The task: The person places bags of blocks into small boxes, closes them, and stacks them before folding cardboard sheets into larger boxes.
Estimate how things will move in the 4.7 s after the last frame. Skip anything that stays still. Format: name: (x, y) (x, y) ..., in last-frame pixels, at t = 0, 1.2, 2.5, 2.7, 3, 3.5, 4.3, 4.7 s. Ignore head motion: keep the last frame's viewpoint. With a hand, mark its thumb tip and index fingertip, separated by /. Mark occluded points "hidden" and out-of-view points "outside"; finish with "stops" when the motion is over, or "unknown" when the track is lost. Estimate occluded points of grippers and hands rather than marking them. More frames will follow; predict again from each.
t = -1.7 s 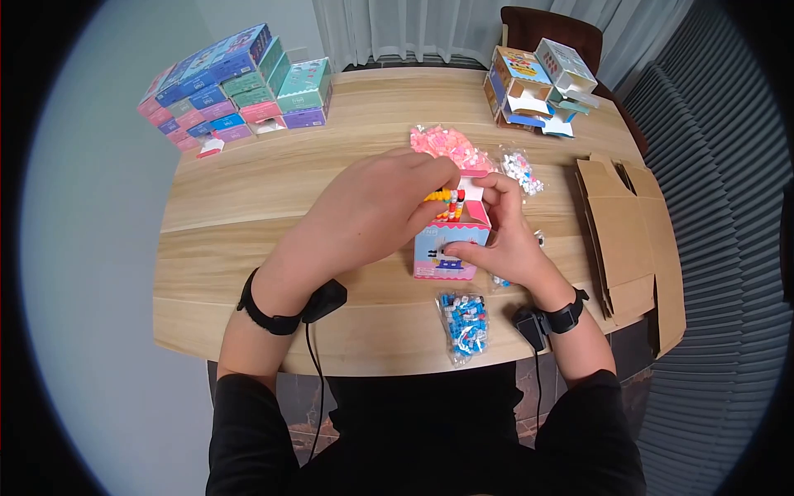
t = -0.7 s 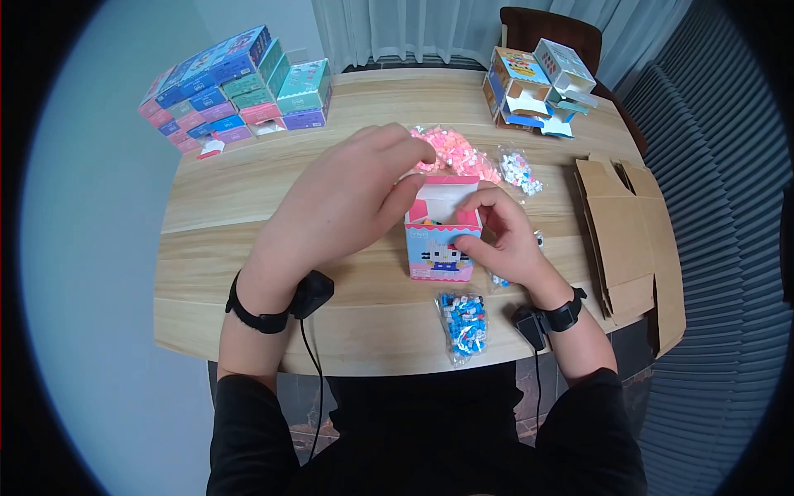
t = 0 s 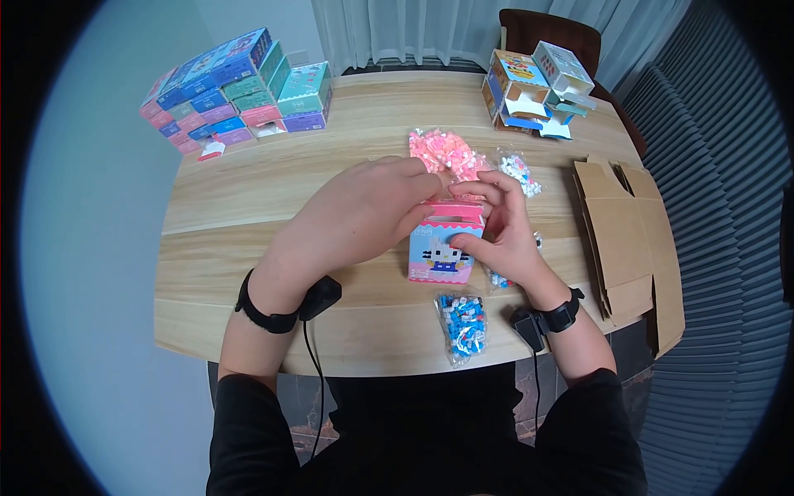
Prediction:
pink and blue Hello Kitty box: (444, 243) (439, 220) (461, 178) (445, 122) (349, 64) (315, 67) (299, 76) (299, 76)
left hand: (428, 211)/(430, 195) (424, 223)/(443, 175) (280, 170)/(285, 178) (273, 169)/(272, 187) (270, 170)/(264, 195) (275, 171)/(266, 197) stops
right hand: (454, 243)/(476, 176) (448, 245)/(459, 181) (472, 208)/(479, 169) (459, 148)/(459, 122) (360, 63)/(364, 70) (319, 62)/(323, 75) (344, 94)/(345, 99) (491, 116)/(489, 108)

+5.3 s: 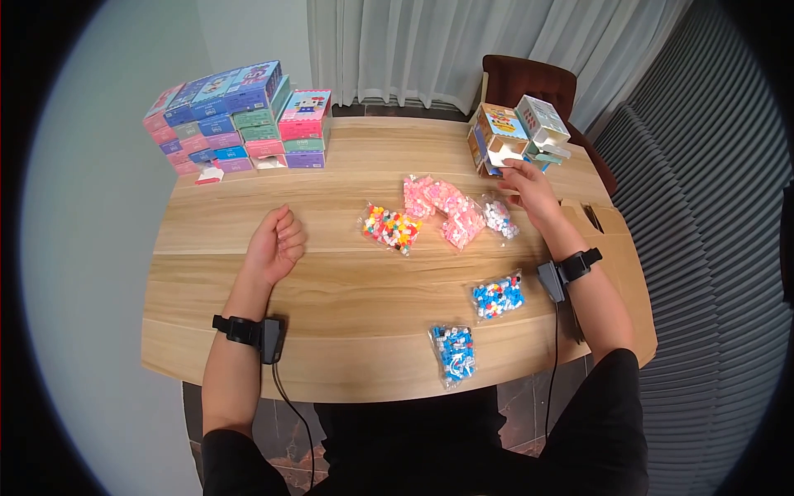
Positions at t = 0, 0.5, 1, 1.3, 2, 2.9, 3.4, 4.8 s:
brown and blue box with straw-hat figure: (500, 131) (500, 172) (465, 275) (459, 272) (453, 259) (451, 313) (443, 320) (442, 324)
bag of multicolored blocks: (391, 227) (391, 227) (391, 227) (391, 227) (392, 229) (433, 207) (432, 253) (430, 271)
left hand: (285, 206)/(277, 229) (287, 205)/(278, 229) (287, 206)/(278, 229) (295, 207)/(287, 230) (380, 215)/(367, 218) (405, 197)/(389, 191) (409, 241)/(404, 227) (422, 255)/(413, 243)
right hand: (507, 173)/(504, 164) (527, 186)/(533, 176) (514, 227)/(503, 222) (489, 257)/(487, 218) (476, 258)/(490, 229) (468, 292)/(475, 249) (457, 307)/(462, 254) (461, 308)/(457, 253)

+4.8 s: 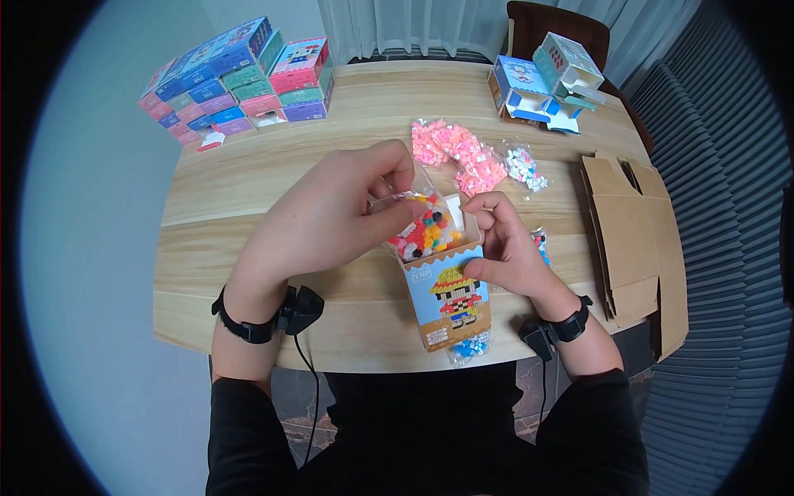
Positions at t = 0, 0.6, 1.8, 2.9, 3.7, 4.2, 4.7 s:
brown and blue box with straw-hat figure: (447, 291) (446, 292) (443, 251) (442, 239) (439, 237) (442, 237) (460, 193)
bag of multicolored blocks: (424, 229) (434, 238) (449, 245) (447, 231) hidden hidden hidden
left hand: (409, 210)/(397, 195) (422, 226)/(425, 208) (416, 259)/(410, 248) (431, 205)/(449, 158) (423, 225)/(430, 209) (424, 239)/(432, 211) (378, 139)/(385, 143)
right hand: (464, 276)/(463, 207) (465, 280)/(466, 207) (463, 267)/(469, 233) (464, 249)/(464, 220) (467, 244)/(479, 202) (462, 250)/(466, 191) (466, 230)/(477, 173)

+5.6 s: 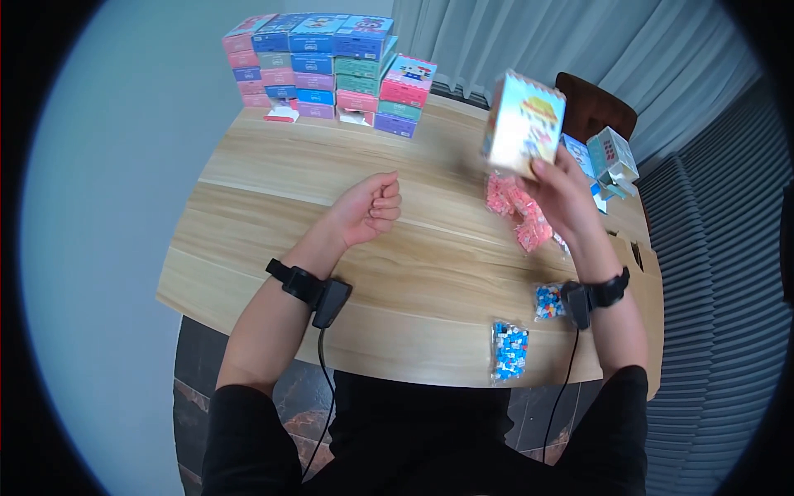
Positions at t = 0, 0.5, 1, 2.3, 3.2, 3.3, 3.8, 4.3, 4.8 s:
brown and blue box with straw-hat figure: (524, 124) (430, 70) (412, 64) stops
bag of blue and white blocks: (509, 351) (509, 351) (509, 351) (509, 351) (499, 322) (493, 292) (468, 250) stops
bag of blue, white and red blocks: (550, 301) (550, 301) (550, 301) (550, 301) (550, 301) (550, 301) (564, 298) (532, 271) (518, 282)
left hand: (394, 174)/(379, 195) (398, 177)/(381, 199) (399, 179)/(384, 198) (416, 195)/(405, 215) (502, 334)/(528, 305) (499, 308)/(524, 280) (548, 327)/(571, 313) (520, 298)/(537, 286) (537, 223)/(550, 193)
right hand: (537, 160)/(529, 140) (443, 68)/(445, 78) (430, 56)/(423, 71) (598, 228)/(589, 226) (593, 228)/(593, 223) (593, 229)/(593, 224) (597, 229)/(598, 226) (588, 228)/(587, 223) (579, 231)/(587, 222)

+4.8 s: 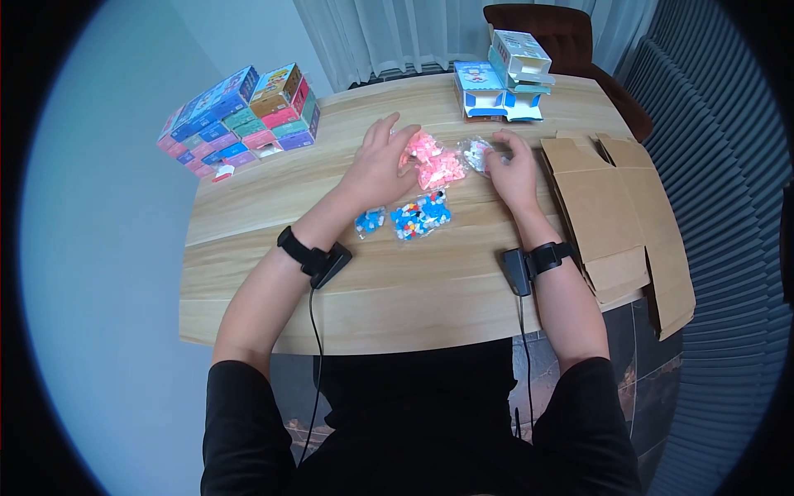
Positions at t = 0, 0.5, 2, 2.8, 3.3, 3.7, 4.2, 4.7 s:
bag of pink blocks: (423, 149) (421, 158) (414, 177) stops
bag of pink blocks: (440, 171) (438, 177) (369, 199) stops
bag of mostly white blocks: (478, 155) (475, 154) (437, 155) (416, 154) stops
blue box with white character: (479, 87) (479, 87) (479, 87) (479, 87) (477, 85) (471, 84) (507, 106) (478, 192)
left hand: (415, 166)/(414, 130) (415, 175)/(414, 141) (387, 196)/(399, 158) stops
right hand: (491, 151)/(498, 137) (483, 156)/(489, 141) (474, 165)/(471, 154) (478, 157)/(480, 141) (469, 123)/(479, 100) (468, 119)/(473, 110) (516, 114)/(521, 107) (494, 141)/(485, 134)

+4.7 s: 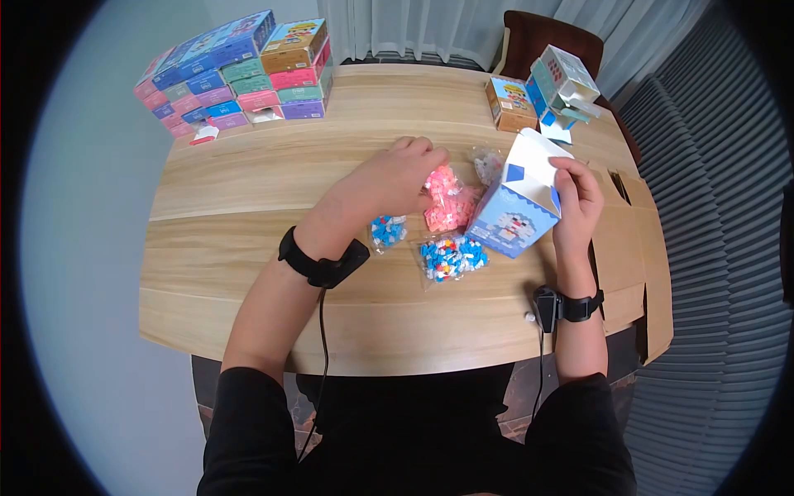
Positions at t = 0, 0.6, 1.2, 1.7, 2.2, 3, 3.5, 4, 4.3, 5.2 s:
bag of pink blocks: (440, 182) (450, 173) (467, 131) (488, 166) (464, 184) hidden hidden hidden hidden hidden
blue box with white character: (515, 211) (501, 208) (477, 236) (468, 246) (462, 249) (472, 231) (473, 230) (475, 228) (480, 238) (471, 244)
left hand: (423, 195)/(440, 163) (435, 181)/(453, 160) (452, 129)/(454, 109) (474, 159)/(476, 140) (460, 166)/(455, 146) (486, 372)/(503, 364) (475, 362)/(482, 358) (468, 335)/(475, 329) (470, 258)/(483, 242) (443, 207)/(456, 167)
right hand: (560, 170)/(553, 161) (535, 189)/(530, 151) (482, 224)/(485, 185) (474, 239)/(470, 192) (467, 240)/(487, 193) (481, 209)/(500, 174) (482, 212)/(500, 175) (486, 210)/(505, 172) (478, 224)/(493, 168) (478, 231)/(494, 188)

